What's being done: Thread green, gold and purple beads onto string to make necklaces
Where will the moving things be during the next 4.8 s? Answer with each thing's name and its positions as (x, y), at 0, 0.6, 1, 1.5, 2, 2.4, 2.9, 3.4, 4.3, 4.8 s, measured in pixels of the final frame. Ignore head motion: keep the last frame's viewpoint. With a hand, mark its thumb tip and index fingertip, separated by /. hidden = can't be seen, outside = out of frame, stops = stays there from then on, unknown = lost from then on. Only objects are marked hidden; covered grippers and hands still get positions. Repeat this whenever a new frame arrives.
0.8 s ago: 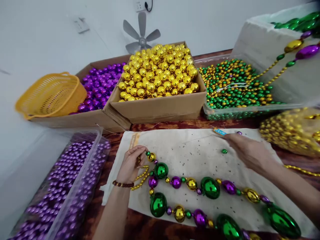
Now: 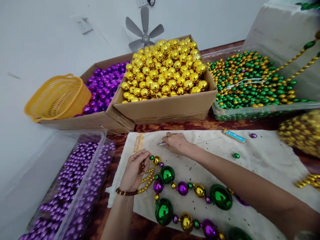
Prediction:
green, gold and purple bead necklace: (199, 191) (199, 191) (198, 191) (197, 193) (181, 192) (179, 192) (181, 198) (181, 193) (182, 198) (182, 187)
pink thread snips: (164, 143) (163, 142) (163, 148) (175, 134) (177, 137) stops
left hand: (150, 153)/(151, 156) (149, 153)/(151, 156) (150, 153)/(151, 156) (145, 155)/(146, 156) (143, 158)/(146, 160) (142, 160)/(142, 159) (141, 160)/(145, 158) (142, 157)/(141, 160) (143, 158)/(144, 157) (126, 156)/(126, 156)
right hand: (166, 144)/(165, 142) (165, 143)/(166, 143) (165, 151)/(166, 149) (177, 134)/(175, 132) (148, 154)/(147, 156) (148, 167)/(151, 168) (144, 165)/(145, 167) (148, 155)/(147, 157) (142, 169)/(144, 170) (157, 156)/(161, 162)

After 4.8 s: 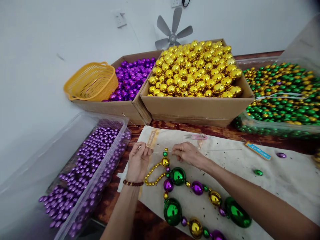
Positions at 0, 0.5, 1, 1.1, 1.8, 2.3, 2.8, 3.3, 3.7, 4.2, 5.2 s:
green, gold and purple bead necklace: (198, 189) (199, 196) (195, 194) (194, 195) hidden hidden hidden hidden hidden hidden hidden
left hand: (146, 145)/(145, 145) (161, 159)/(161, 163) (154, 145)/(155, 149) (155, 145)/(156, 148) (119, 123)/(105, 157) unknown
right hand: (173, 152)/(175, 159) (180, 151)/(180, 155) (178, 152)/(176, 157) (175, 147)/(173, 153) unknown

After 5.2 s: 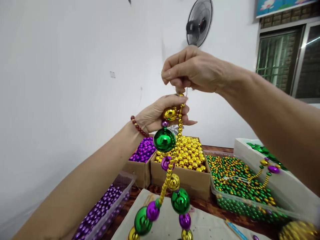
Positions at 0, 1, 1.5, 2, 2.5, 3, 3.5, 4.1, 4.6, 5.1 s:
green, gold and purple bead necklace: (171, 180) (188, 160) (187, 202) (194, 233) (182, 237) outside outside outside outside outside
left hand: (188, 98)/(185, 104) (180, 87)/(174, 86) (195, 139)/(191, 137) (203, 192)/(201, 195) (185, 202)/(182, 207) (175, 217)/(174, 218) (167, 223)/(164, 227) (168, 235)/outside (167, 235)/(167, 239) (163, 232)/(164, 236)
right hand: (165, 78)/(169, 84) (170, 75)/(168, 83) (181, 131)/(185, 135) (192, 180)/(196, 187) (189, 194)/(188, 201) (181, 236)/(175, 236) outside outside (167, 225)/(166, 238) (168, 214)/(167, 220)

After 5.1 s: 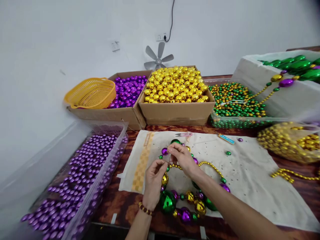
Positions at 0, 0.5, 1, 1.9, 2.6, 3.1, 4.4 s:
left hand: (167, 165)/(168, 166) (163, 158)/(161, 156) (161, 157)/(161, 160) (162, 158)/(160, 160) (161, 156)/(159, 157) (161, 155)/(158, 157) (163, 159)/(161, 160)
right hand: (169, 149)/(169, 154) (167, 148)/(167, 153) (162, 154)/(161, 159) (164, 159)/(163, 160) (182, 157)/(181, 158) (181, 160)/(180, 162) (170, 157)/(167, 161)

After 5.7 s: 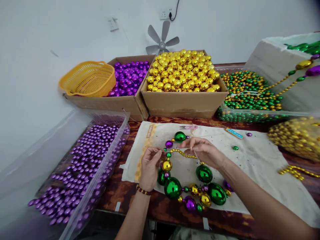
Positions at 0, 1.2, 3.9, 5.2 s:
pink thread snips: (189, 127) (189, 127) (214, 154) (277, 183)
left hand: (162, 152)/(159, 153) (165, 150)/(163, 152) (157, 152)/(153, 154) unknown
right hand: (191, 148)/(191, 149) (166, 134)/(164, 135) (217, 158)/(210, 154) (256, 140)/(253, 141)

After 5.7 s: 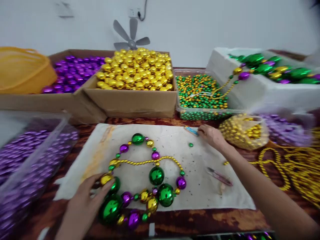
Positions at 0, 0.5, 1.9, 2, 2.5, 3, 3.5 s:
green, gold and purple bead necklace: hidden (148, 186) (145, 150) (145, 150) (147, 150) (150, 148) (151, 149)
blue lighter: (193, 131) (187, 131) hidden hidden (160, 117) hidden hidden
right hand: (201, 131)/(201, 131) (186, 134)/(187, 133) (152, 112)/(158, 119) (153, 112)/(157, 119) (160, 117)/(158, 118) (159, 114)/(161, 121) (160, 114)/(163, 122)

